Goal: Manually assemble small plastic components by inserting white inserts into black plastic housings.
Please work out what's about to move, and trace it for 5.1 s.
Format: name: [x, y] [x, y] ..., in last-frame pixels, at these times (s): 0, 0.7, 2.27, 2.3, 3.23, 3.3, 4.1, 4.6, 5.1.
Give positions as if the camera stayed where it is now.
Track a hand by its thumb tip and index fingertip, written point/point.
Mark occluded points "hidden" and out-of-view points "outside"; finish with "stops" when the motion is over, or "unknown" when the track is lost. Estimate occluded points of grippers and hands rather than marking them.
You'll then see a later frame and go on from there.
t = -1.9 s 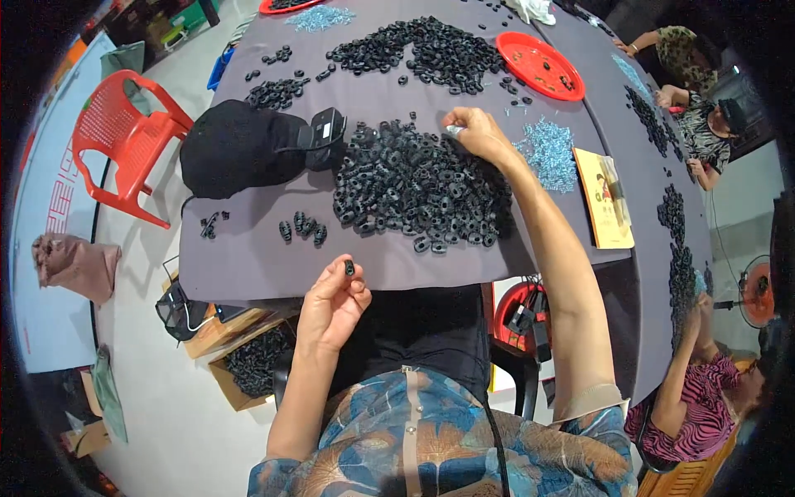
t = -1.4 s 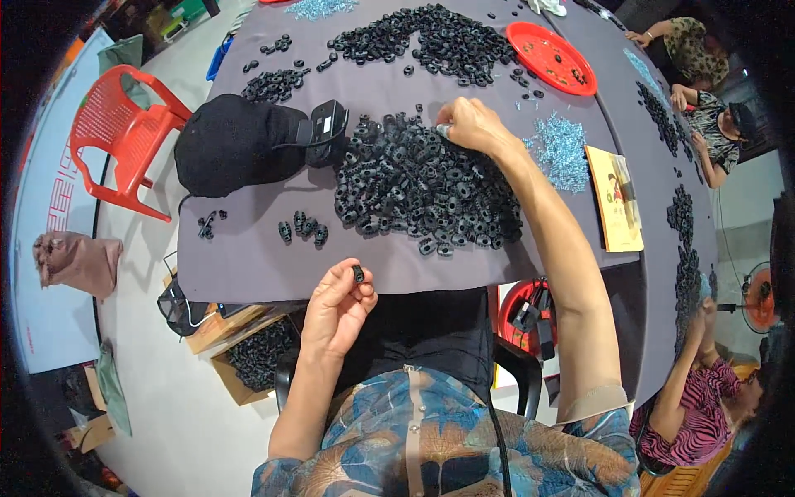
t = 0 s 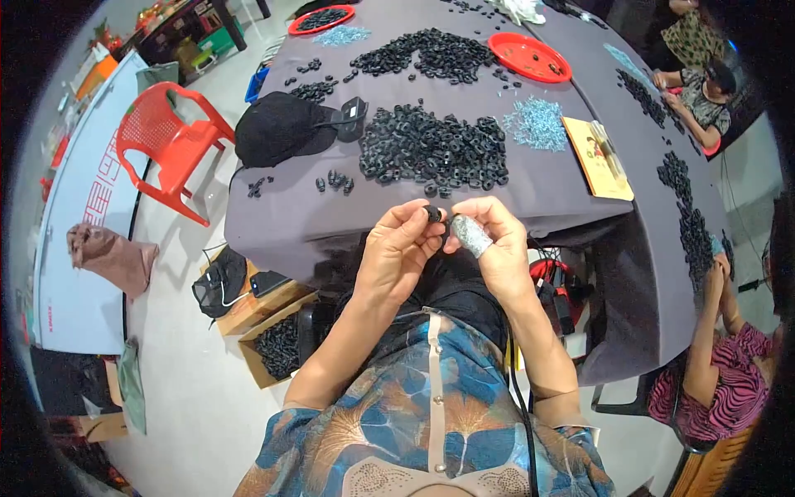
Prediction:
black oval plastic housing: [432, 214] [440, 217] [443, 224] [443, 225] [444, 224] [444, 224] [443, 225] [438, 225] [435, 223]
left hand: [418, 212]/[423, 204] [425, 217]/[427, 209] [431, 222]/[433, 213] [433, 223]/[434, 213] [438, 224]/[436, 216] [438, 225]/[436, 216] [435, 226]/[435, 218] [434, 225]/[433, 215] [431, 223]/[429, 214]
right hand: [460, 224]/[455, 212] [456, 226]/[453, 214] [465, 233]/[455, 229] [467, 235]/[455, 229] [469, 241]/[457, 234] [468, 241]/[456, 234] [467, 240]/[457, 236] [458, 237]/[453, 235] [452, 236]/[448, 232]

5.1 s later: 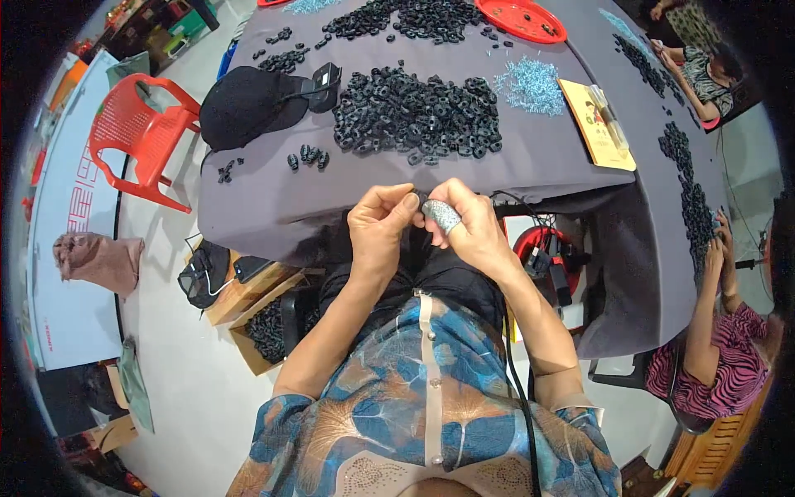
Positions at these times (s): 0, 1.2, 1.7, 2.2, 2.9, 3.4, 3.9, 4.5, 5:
left hand: [414, 199]/[412, 189] [418, 199]/[427, 180] [415, 202]/[425, 181] [417, 204]/[428, 181] [416, 204]/[427, 182] [416, 206]/[432, 188] [329, 166]/[334, 157] [326, 143]/[314, 138] [302, 140]/[295, 144]
right hand: [440, 212]/[435, 208] [418, 225]/[416, 194] [419, 221]/[418, 197] [424, 222]/[418, 198] [419, 229]/[415, 193] [428, 220]/[417, 194] [441, 193]/[440, 175] [438, 197]/[436, 185] [441, 201]/[433, 191]

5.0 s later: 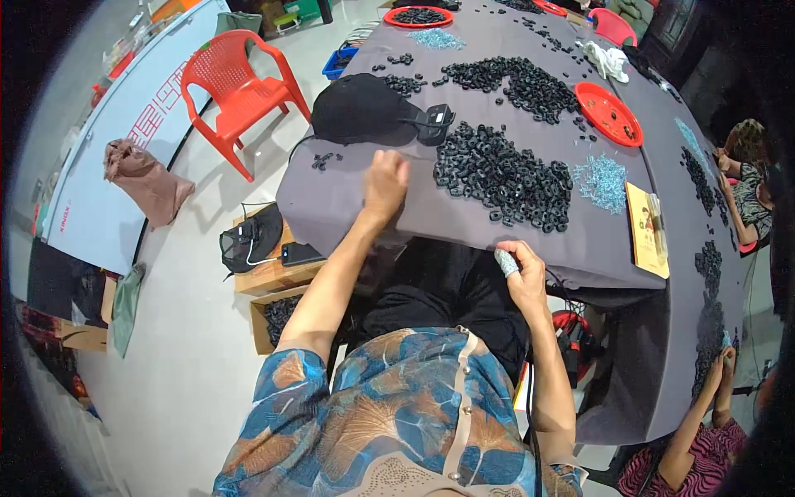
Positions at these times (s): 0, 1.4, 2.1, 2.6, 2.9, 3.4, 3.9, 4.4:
black oval plastic housing: hidden hidden hidden hidden hidden [495, 214] [496, 223] [505, 229]
left hand: [404, 161]/[396, 162] [342, 228]/[341, 226] [463, 210]/[465, 208] [462, 214]/[464, 212] [466, 213]/[466, 211] [483, 219]/[488, 209] [489, 220]/[497, 214] [495, 227]/[505, 222]
right hand: [507, 258]/[503, 248] [515, 255]/[514, 249] [542, 246]/[542, 235] [545, 232]/[542, 218] [546, 228]/[544, 220] [517, 228]/[509, 208] [506, 238]/[502, 220] [510, 241]/[508, 228]

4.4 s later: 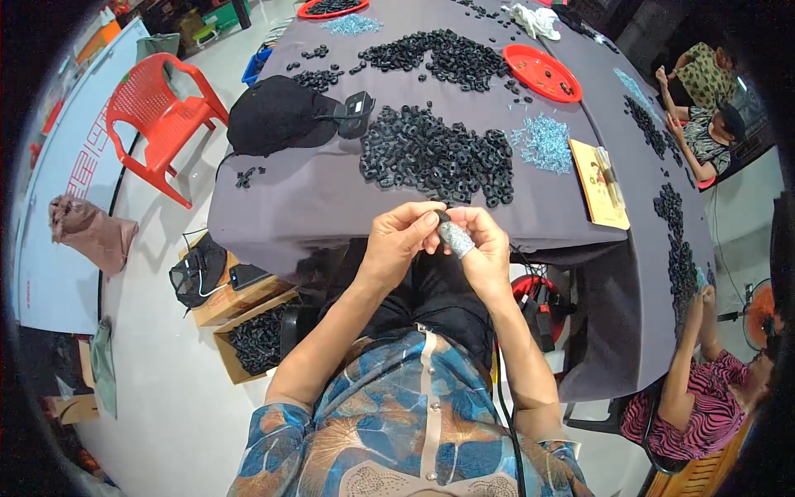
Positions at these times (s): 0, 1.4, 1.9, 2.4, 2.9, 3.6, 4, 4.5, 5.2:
black oval plastic housing: [442, 216] [437, 220] [415, 212] [413, 213] [417, 215] [417, 214] [416, 216] [421, 213] [440, 225]
left hand: [431, 216]/[441, 208] [430, 221]/[433, 212] [410, 212]/[412, 206] [406, 213]/[409, 207] [408, 214]/[412, 209] [409, 215]/[413, 208] [410, 215]/[413, 208] [413, 213]/[419, 205] [430, 223]/[439, 213]
right hand: [450, 227]/[445, 214] [445, 234]/[446, 222] [531, 194]/[525, 181] [536, 172]/[528, 162] [533, 174]/[527, 166] [534, 177]/[534, 174] [522, 175]/[523, 170] [525, 187]/[523, 179] [460, 242]/[457, 228]

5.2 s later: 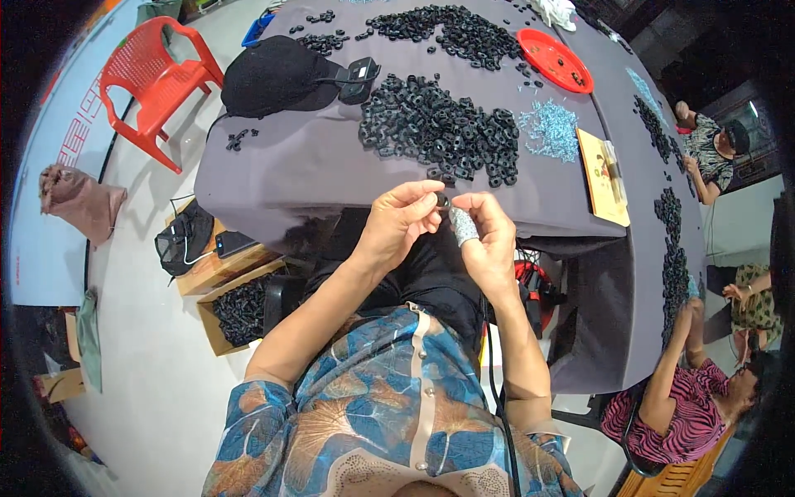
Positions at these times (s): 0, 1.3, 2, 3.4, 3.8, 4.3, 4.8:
black oval plastic housing: [441, 200] [440, 193] [391, 173] [428, 187] [441, 215] [448, 206] [448, 207]
left hand: [431, 198]/[440, 187] [429, 188]/[439, 182] [380, 169]/[389, 163] [416, 180]/[426, 176] [432, 207]/[442, 202] [435, 204]/[443, 192] [437, 204]/[443, 192]
right hand: [461, 220]/[459, 205] [447, 201]/[448, 188] [448, 80]/[434, 73] [434, 183]/[417, 166] [454, 213]/[445, 194] [473, 209]/[472, 198] [467, 218]/[463, 200]

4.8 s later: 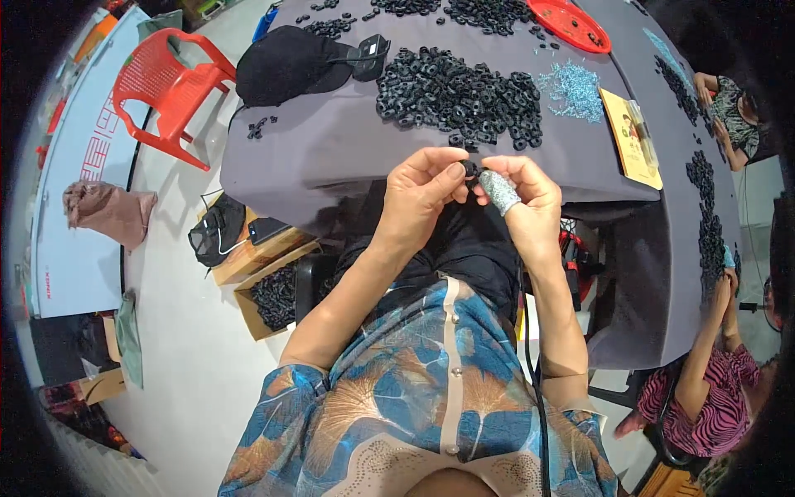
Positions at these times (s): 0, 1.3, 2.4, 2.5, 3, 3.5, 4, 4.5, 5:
left hand: [457, 167]/[463, 155] [463, 172]/[469, 158] [458, 168]/[466, 156] [456, 168]/[465, 158] [462, 173]/[468, 160] [469, 177]/[473, 165] [470, 181]/[473, 171] [471, 179]/[475, 166] [471, 180]/[474, 164]
right hand: [490, 180]/[484, 162] [487, 185]/[487, 171] [490, 180]/[487, 164] [491, 178]/[487, 163] [495, 185]/[491, 172] [494, 196]/[491, 177] [496, 202]/[491, 181] [500, 191]/[495, 165] [498, 188]/[488, 181]

